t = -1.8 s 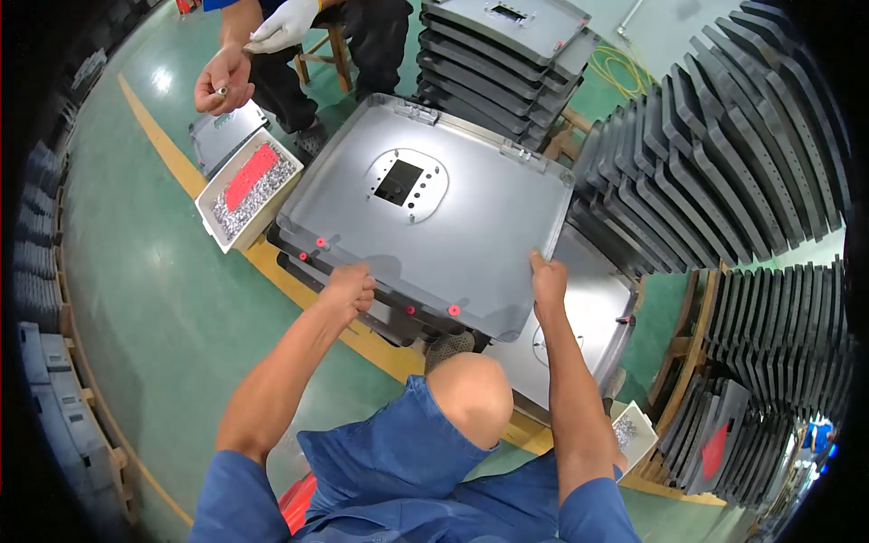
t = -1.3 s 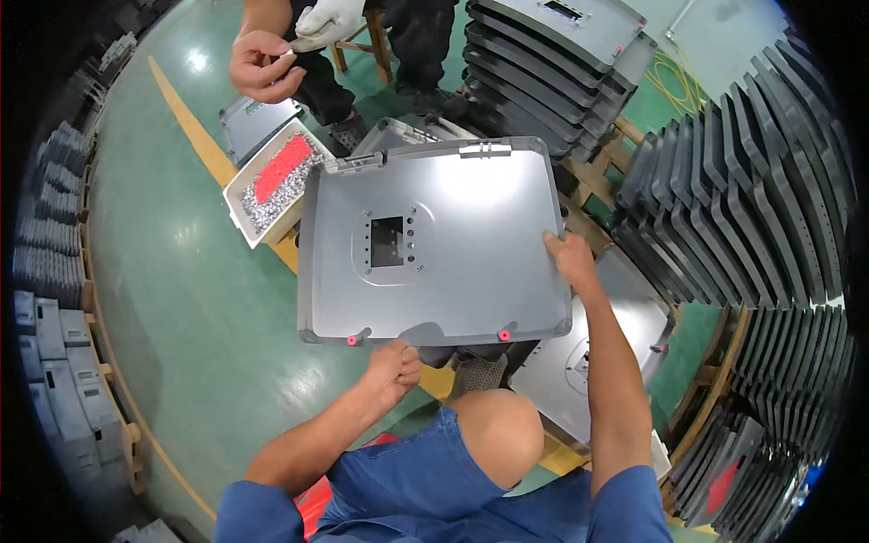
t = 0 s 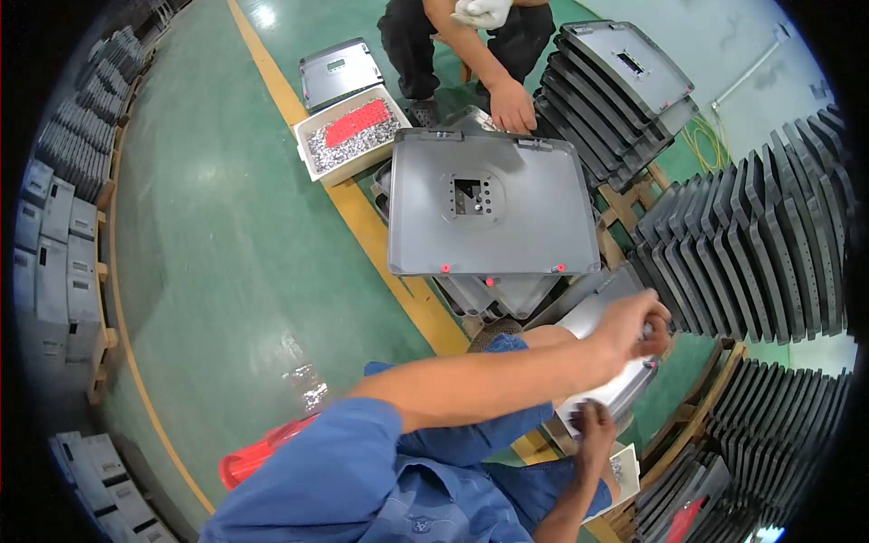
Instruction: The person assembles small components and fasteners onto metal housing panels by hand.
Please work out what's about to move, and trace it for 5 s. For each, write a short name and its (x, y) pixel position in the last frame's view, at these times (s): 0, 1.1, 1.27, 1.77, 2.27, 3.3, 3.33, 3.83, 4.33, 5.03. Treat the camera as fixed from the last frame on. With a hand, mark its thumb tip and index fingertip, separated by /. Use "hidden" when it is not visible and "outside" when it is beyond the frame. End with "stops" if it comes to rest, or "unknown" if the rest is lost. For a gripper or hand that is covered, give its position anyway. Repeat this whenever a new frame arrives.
handful of small white caps: hidden hidden hidden hidden hidden (623, 346) (624, 345) (618, 358) (646, 338) hidden
left hand: (649, 296)/(658, 316) (648, 371)/(654, 384) (645, 374)/(650, 382) (647, 389)/(650, 395) (641, 371)/(639, 381) (642, 340)/(641, 340) (641, 338)/(639, 339) (622, 331)/(612, 346) (645, 327)/(643, 339) (627, 305)/(637, 310)
right hand: (592, 406)/(586, 403) (637, 403)/(642, 391) (633, 399)/(638, 389) (653, 411)/(653, 405) (636, 429)/(636, 426) (602, 419)/(597, 419) (610, 418)/(604, 417) (615, 370)/(612, 370) (628, 308)/(626, 307) (607, 280)/(606, 281)

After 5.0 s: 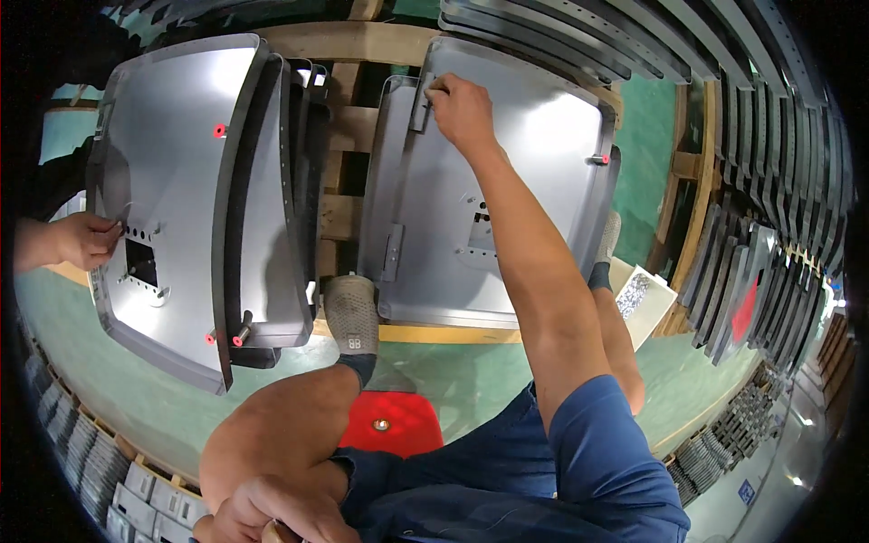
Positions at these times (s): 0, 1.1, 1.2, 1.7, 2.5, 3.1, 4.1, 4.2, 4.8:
handful of small white caps: hidden outside outside outside hidden hidden (272, 538) outside outside
small white cap: hidden outside (367, 526) (400, 392) (432, 102) (430, 102) hidden hidden hidden
left hand: outside/(321, 522) outside/(338, 475) (329, 542)/(366, 489) (316, 506)/(352, 436) (246, 458)/(312, 411) (236, 483)/(308, 446) (206, 479)/(268, 411) (209, 498)/(281, 425) outside/(392, 481)
right hand: (433, 89)/(437, 88) (416, 320)/(400, 266) (398, 505)/(368, 463) (419, 391)/(399, 358) (438, 103)/(438, 104) (438, 107)/(434, 104) (435, 107)/(447, 109) (416, 123)/(428, 119) outside/(371, 534)

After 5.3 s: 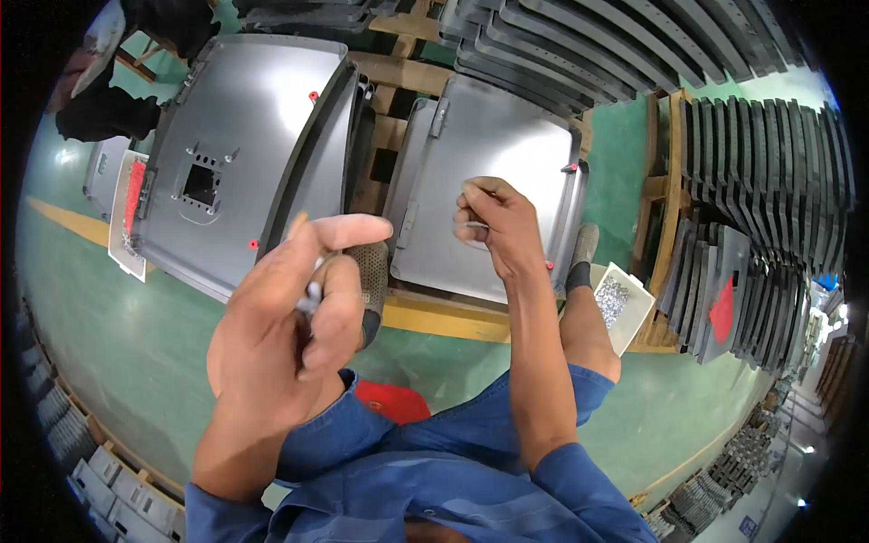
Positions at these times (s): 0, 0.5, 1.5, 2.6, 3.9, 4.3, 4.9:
handful of small white caps: (311, 293) (275, 243) (241, 274) hidden hidden hidden (372, 114)
left hand: (296, 224)/(375, 229) (251, 192)/(314, 227) (220, 212)/(300, 214) (421, 286)/(463, 277) (330, 106)/(346, 109) (395, 106)/(428, 104) (368, 59)/(401, 73)
right hand: (475, 189)/(467, 190) (424, 224)/(423, 223) (409, 235)/(411, 224) (426, 327)/(411, 310) (451, 306)/(444, 306) (435, 313)/(436, 310) (425, 245)/(425, 244)

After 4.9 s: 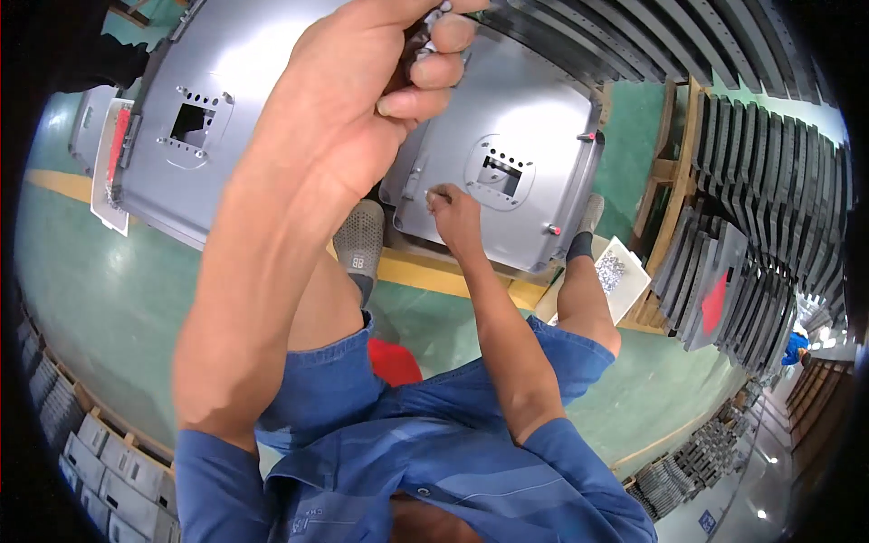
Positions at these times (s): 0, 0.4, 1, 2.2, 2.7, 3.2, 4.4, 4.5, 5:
gray metal housing panel: (500, 152) (500, 152) (500, 152) (500, 152) (500, 152) (500, 152) (500, 194) (506, 198) (430, 95)
handful of small white caps: (426, 38) (415, 35) (404, 35) (402, 40) (421, 38) (460, 73) hidden hidden hidden
left hand: outside outside outside outside/(464, 6) outside/(475, 16) (491, 33)/(503, 52) (381, 52)/(390, 67) (363, 34)/(379, 52) (200, 84)/(229, 118)
right hand: (431, 197)/(431, 195) (422, 181)/(422, 179) (422, 179)/(424, 176) (419, 171)/(425, 175) (421, 168)/(429, 173) (553, 209)/(560, 212) (598, 236)/(590, 245) (609, 246)/(599, 254) (633, 110)/(620, 133)

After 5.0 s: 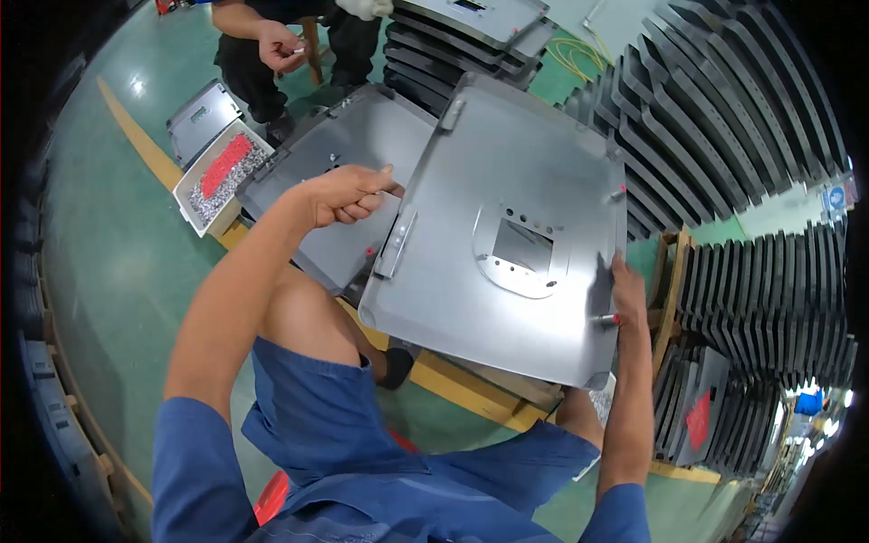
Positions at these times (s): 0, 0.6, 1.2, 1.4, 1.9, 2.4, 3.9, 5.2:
gray metal housing panel: (505, 233) (395, 162) (376, 185) stops
handful of small white caps: hidden hidden hidden hidden (361, 237) (532, 377) (473, 290) hidden
left hand: (393, 168)/(391, 200) (312, 209)/(305, 226) (297, 236)/(289, 248) (289, 237)/(288, 251) (357, 207)/(376, 208) (558, 355)/(570, 329) (456, 252)/(474, 282) (496, 248)/(496, 266)
right hand: (615, 252)/(609, 272) (473, 105)/(484, 112) (433, 126)/(441, 133) (490, 150)/(493, 155) (471, 357)/(465, 363) (565, 380)/(571, 351) (587, 286)/(584, 287) (580, 278)/(579, 280)

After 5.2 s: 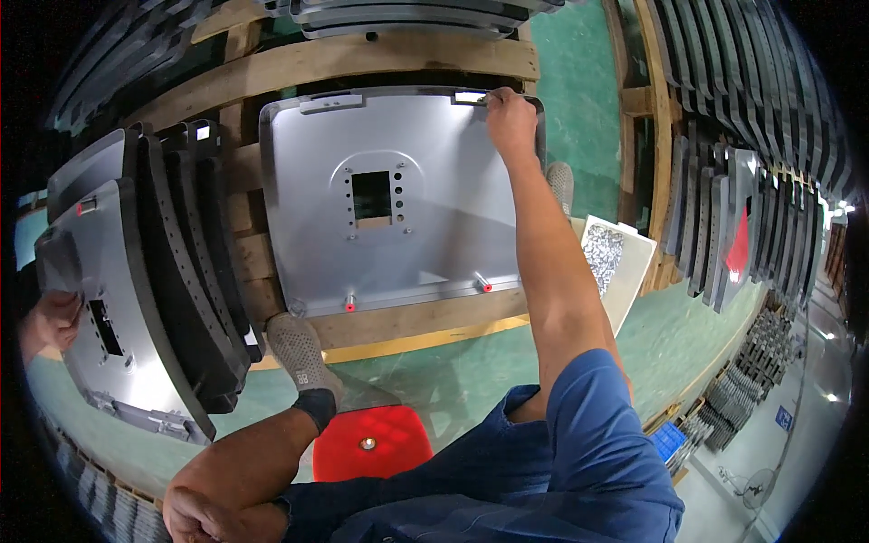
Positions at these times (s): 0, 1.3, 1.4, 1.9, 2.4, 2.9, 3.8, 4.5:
handful of small white caps: hidden (295, 517) (281, 520) (267, 495) (256, 474) (239, 484) (211, 501) (209, 508)
left hand: (183, 525)/(211, 527) (268, 481)/(300, 466) (253, 495)/(287, 485) (240, 498)/(268, 450) (234, 466)/(267, 453) (192, 486)/(223, 435) (231, 505)/(243, 475) (232, 515)/(238, 476)
right hand: (493, 96)/(495, 96) (495, 94)/(495, 90) (490, 97)/(492, 91) (487, 97)/(490, 93) (498, 97)/(507, 94) (255, 498)/(227, 480) (347, 99)/(352, 96) (341, 93)/(353, 92)

